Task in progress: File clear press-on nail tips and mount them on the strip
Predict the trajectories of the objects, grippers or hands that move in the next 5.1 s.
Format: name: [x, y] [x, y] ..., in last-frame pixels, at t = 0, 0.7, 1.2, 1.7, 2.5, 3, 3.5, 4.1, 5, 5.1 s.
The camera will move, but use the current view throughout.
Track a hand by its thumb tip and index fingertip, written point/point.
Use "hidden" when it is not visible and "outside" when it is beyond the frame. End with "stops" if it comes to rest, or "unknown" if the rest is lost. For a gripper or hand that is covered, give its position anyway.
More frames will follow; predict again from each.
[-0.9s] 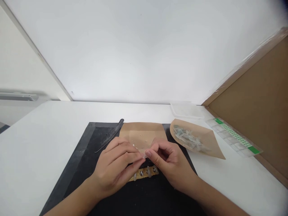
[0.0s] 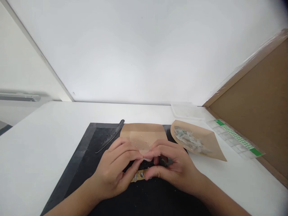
black curved nail file: [112, 137] [112, 137] [112, 136] [110, 131] [141, 144] [142, 146] [140, 147] stops
clear press-on nail tip: [144, 157] [152, 147] [151, 145] [151, 143] [152, 141] [152, 139] [151, 139] [147, 142] [144, 141] [147, 137]
left hand: [138, 159]/[145, 159] [109, 130]/[108, 129] [110, 138]/[109, 143] [108, 133]/[108, 136] [137, 149]/[142, 144] [138, 150]/[143, 149] [139, 151]/[147, 143] [139, 150]/[145, 144] stops
right hand: [145, 172]/[144, 160] [156, 150]/[156, 151] [156, 148]/[155, 148] [156, 146]/[157, 148] [156, 143]/[158, 149] [155, 143]/[158, 150] [154, 142]/[157, 149] [151, 143]/[153, 151] [149, 140]/[151, 149] [149, 138]/[152, 147]

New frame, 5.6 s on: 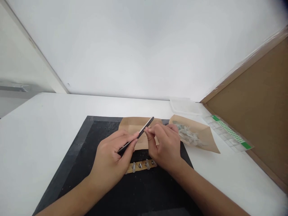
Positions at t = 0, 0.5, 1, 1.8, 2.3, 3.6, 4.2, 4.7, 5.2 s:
clear press-on nail tip: [145, 128] [145, 127] [144, 127] [147, 132] [150, 130] [145, 132] [144, 134] [145, 132] [147, 127]
left hand: [135, 140]/[143, 134] [135, 140]/[142, 134] [135, 141]/[141, 134] [136, 141]/[143, 134] [132, 137]/[137, 131] [137, 141]/[140, 134] stops

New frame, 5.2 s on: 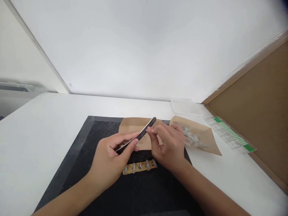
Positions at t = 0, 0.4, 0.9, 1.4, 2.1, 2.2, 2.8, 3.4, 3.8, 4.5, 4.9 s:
black curved nail file: [137, 138] [137, 139] [136, 140] [137, 137] [136, 137] [136, 138] [135, 138] [136, 137] [127, 128] [107, 124] [110, 124]
clear press-on nail tip: [147, 128] [143, 135] [145, 132] [144, 133] [143, 131] [144, 131] [144, 129] [142, 132] [142, 133] [147, 133] [146, 136]
left hand: [137, 141]/[140, 134] [136, 142]/[140, 135] [135, 143]/[141, 137] [133, 143]/[143, 138] [133, 142]/[140, 137] [134, 143]/[141, 137] [133, 142]/[140, 136] [133, 141]/[139, 135] [125, 133]/[130, 126] [108, 123]/[110, 122] [116, 123]/[117, 124]
right hand: [149, 131]/[154, 141] [148, 132]/[152, 142] [149, 131]/[154, 142] [149, 131]/[151, 142] [147, 131]/[150, 140] [148, 131]/[151, 140] [147, 131]/[151, 141] [146, 131]/[149, 140] [146, 133]/[148, 141] [150, 134]/[153, 138] [149, 137]/[155, 144]

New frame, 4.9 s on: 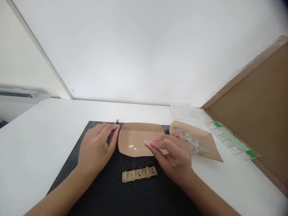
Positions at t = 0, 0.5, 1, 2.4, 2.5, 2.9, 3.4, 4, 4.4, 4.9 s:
clear press-on nail tip: [146, 142] [148, 140] [144, 143] [141, 151] [141, 151] [140, 151] [142, 151] [148, 144] [151, 141] [149, 139]
left hand: [117, 129]/[118, 129] [118, 130]/[116, 136] [118, 131]/[125, 128] [137, 152]/[142, 157] [136, 151]/[141, 153] [134, 150]/[138, 153] [134, 152]/[138, 155] [129, 141]/[130, 146] [124, 140]/[125, 148] [130, 142]/[135, 142]
right hand: [149, 143]/[155, 150] [151, 142]/[156, 147] [147, 142]/[152, 148] [142, 155]/[148, 158] [142, 153]/[147, 156] [143, 150]/[149, 155] [142, 153]/[148, 156] [148, 146]/[154, 148] [151, 143]/[157, 147] [151, 140]/[155, 144]

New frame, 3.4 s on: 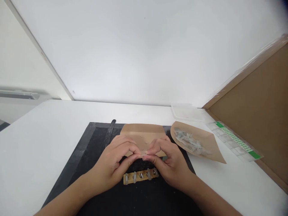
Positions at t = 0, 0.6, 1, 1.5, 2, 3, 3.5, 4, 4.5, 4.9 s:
clear press-on nail tip: [143, 153] [150, 146] [152, 143] [150, 140] [149, 141] [142, 151] [141, 149] [142, 149] [143, 152] [144, 154]
left hand: [135, 154]/[140, 157] [130, 143]/[131, 147] [125, 141]/[126, 150] [131, 144]/[136, 143] [131, 143]/[136, 143] [136, 150]/[145, 149] [134, 149]/[143, 146] [134, 150]/[143, 148] [135, 151]/[144, 149] [139, 154]/[145, 154]
right hand: [143, 155]/[149, 158] [150, 148]/[155, 150] [153, 145]/[158, 149] [152, 141]/[156, 145] [150, 141]/[155, 146] [143, 157]/[149, 157] [150, 146]/[149, 149] [144, 153]/[143, 149] [147, 149]/[147, 152] [147, 152]/[148, 155]

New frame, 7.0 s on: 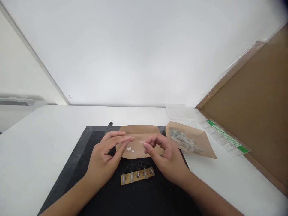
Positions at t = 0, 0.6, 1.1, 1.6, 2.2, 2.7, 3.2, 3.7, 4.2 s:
clear press-on nail tip: [142, 142] [142, 143] [141, 142] [140, 143] [138, 149] [137, 153] [137, 160] hidden hidden
left hand: [127, 143]/[133, 138] [125, 141]/[131, 139] [126, 141]/[132, 139] [128, 147]/[138, 138] [133, 150]/[137, 149] [130, 152]/[135, 152] [132, 161]/[138, 160] [132, 164]/[136, 165] [135, 165]/[136, 166]
right hand: [145, 144]/[146, 148] [145, 144]/[145, 148] [145, 144]/[146, 148] [144, 144]/[144, 146] [142, 149]/[142, 152] [140, 155]/[143, 156] [138, 166]/[144, 164] [137, 171]/[141, 163] [136, 173]/[145, 167]

